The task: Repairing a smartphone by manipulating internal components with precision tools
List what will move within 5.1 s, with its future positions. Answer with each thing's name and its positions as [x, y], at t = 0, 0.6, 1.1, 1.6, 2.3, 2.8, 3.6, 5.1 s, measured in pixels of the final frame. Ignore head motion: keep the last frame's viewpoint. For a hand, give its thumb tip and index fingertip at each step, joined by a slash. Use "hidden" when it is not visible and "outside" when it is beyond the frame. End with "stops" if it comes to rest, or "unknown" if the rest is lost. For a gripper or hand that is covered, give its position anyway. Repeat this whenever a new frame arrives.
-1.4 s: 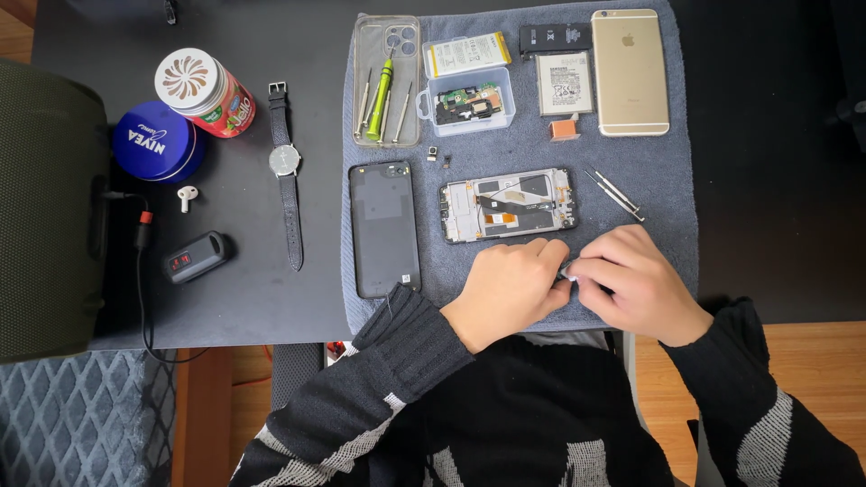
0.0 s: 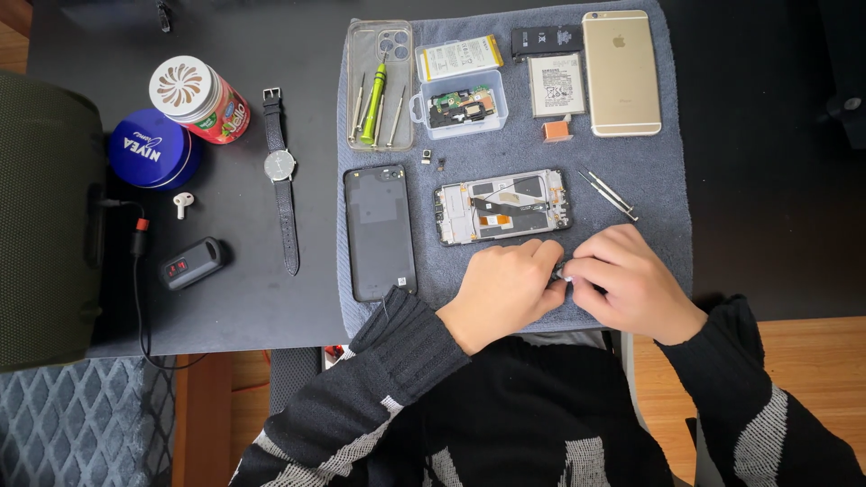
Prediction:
small circuit board: [558, 272] [559, 272] [568, 256] [560, 255] stops
crumpled white wipe: [567, 277] [568, 277] [594, 249] [568, 254] [565, 257] stops
right hand: [576, 267]/[572, 281] [578, 266]/[574, 279] [608, 250]/[591, 248] [580, 256]/[571, 260] stops

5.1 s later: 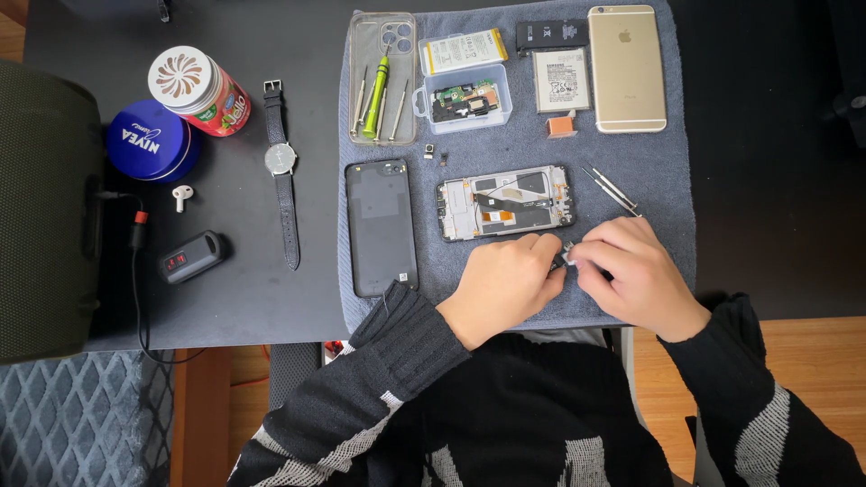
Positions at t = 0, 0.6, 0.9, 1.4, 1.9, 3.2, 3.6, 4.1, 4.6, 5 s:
small circuit board: [562, 256] [563, 255] [563, 257] [563, 257] [560, 258] [567, 264] [569, 257] [577, 281] [574, 278] [571, 284]
crumpled white wipe: [570, 258] [570, 259] [576, 253] [575, 251] [565, 265] [614, 222] stops
left hand: [559, 269]/[548, 256] [557, 270]/[545, 261] [559, 271]/[545, 258] [558, 271]/[547, 258] [555, 270]/[544, 261] [560, 271]/[550, 262] [565, 269]/[562, 254] [545, 256]/[541, 230] [495, 255]/[511, 245] [473, 247]/[488, 248]
right hand: [580, 255]/[575, 264] [583, 255]/[571, 266] [590, 251]/[577, 258] [586, 249]/[575, 255] [575, 263]/[569, 269] [627, 237]/[625, 213] [588, 256]/[581, 256] [572, 282]/[566, 273] [587, 273]/[571, 267] [582, 291]/[573, 275]

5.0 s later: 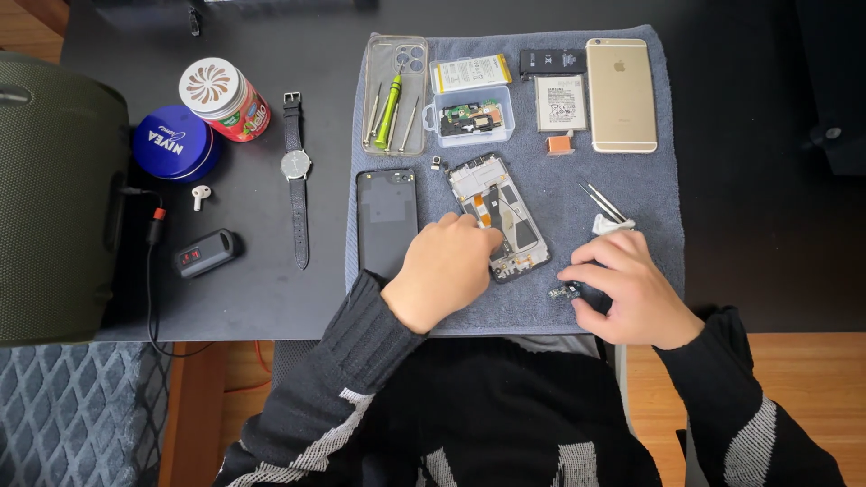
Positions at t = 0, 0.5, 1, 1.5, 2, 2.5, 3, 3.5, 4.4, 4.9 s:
small circuit board: [566, 291] [565, 291] [561, 280] [518, 267] [514, 275] [509, 268] stops
left hand: [474, 252]/[488, 254] [479, 262]/[473, 268] [497, 283]/[492, 266] [511, 288]/[512, 278] [498, 269]/[508, 266] [483, 260]/[488, 252] [483, 283]/[487, 285] [490, 288]/[490, 288] [489, 290]/[504, 274] [493, 290]/[505, 272]
right hand: [576, 298]/[568, 282] [578, 302]/[570, 286] [569, 289]/[567, 276] [518, 278]/[523, 279] [526, 271]/[523, 269] [533, 265]/[531, 265] [531, 269]/[527, 267] [531, 264]/[525, 266] [526, 267]/[519, 266] [531, 260]/[525, 258]

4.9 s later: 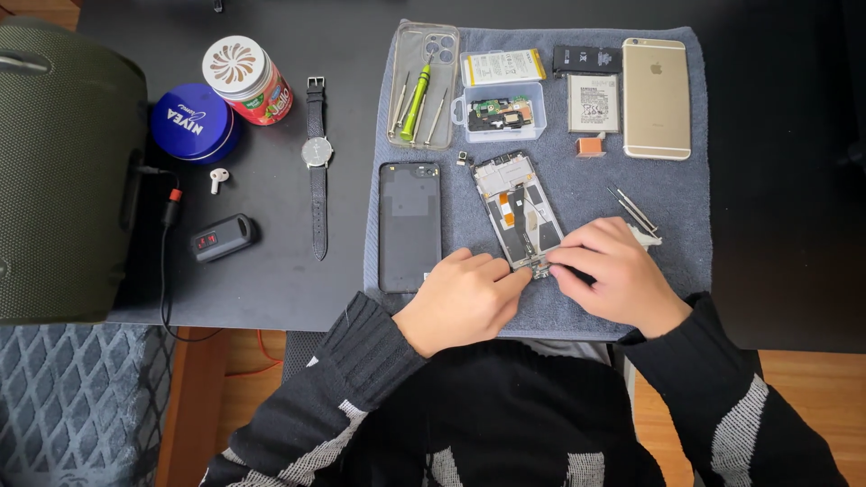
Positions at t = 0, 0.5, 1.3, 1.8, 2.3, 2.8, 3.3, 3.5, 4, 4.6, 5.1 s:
small circuit board: [539, 271] [529, 273] [511, 271] stops
thin silver screwdriver: [637, 210] [636, 210] [687, 252] [606, 255] [543, 247] [533, 253] stops
left hand: [515, 293]/[528, 275] [524, 289]/[496, 279] [515, 283]/[481, 266] [514, 285]/[484, 261] [506, 287]/[494, 249] [506, 286]/[494, 252] [487, 285]/[489, 270] [488, 281]/[490, 278] [484, 274]/[491, 276] [487, 275]/[491, 276] [485, 276]/[484, 280]
right hand: [555, 264]/[549, 262] [652, 212]/[646, 209] [678, 240]/[697, 249] [603, 262]/[603, 267] [551, 245]/[539, 251] [546, 246]/[535, 256] stops

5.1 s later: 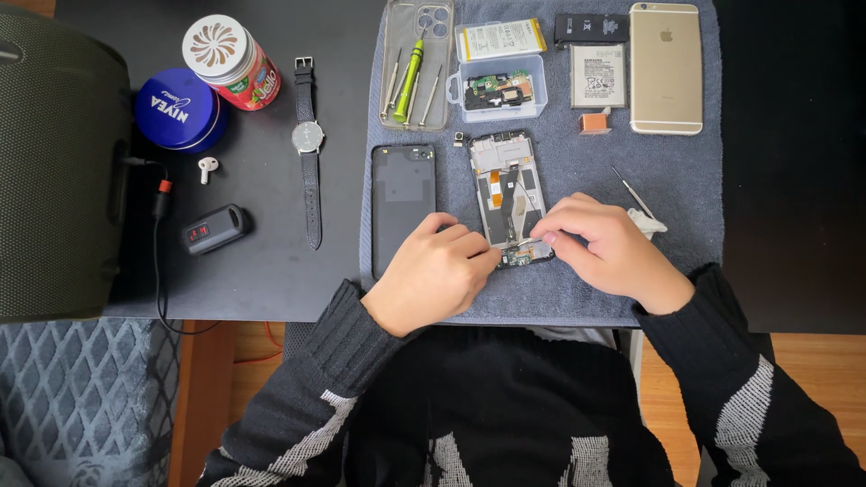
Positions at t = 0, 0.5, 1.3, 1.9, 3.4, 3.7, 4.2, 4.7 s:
thin silver screwdriver: [533, 239] [535, 238] [558, 226] [639, 178] [628, 190] stops
left hand: [485, 262]/[484, 266] [488, 262]/[494, 263] [493, 265]/[492, 265] [487, 261]/[509, 246] [495, 268]/[514, 251] [495, 269]/[504, 259] [502, 265]/[486, 264] [502, 255]/[484, 265]
right hand: [549, 232]/[535, 242] [553, 229]/[539, 240] [564, 219]/[548, 229] [640, 181]/[629, 178] [546, 252]/[538, 249] [575, 241]/[564, 228] [669, 205]/[662, 178] [651, 232]/[643, 214]

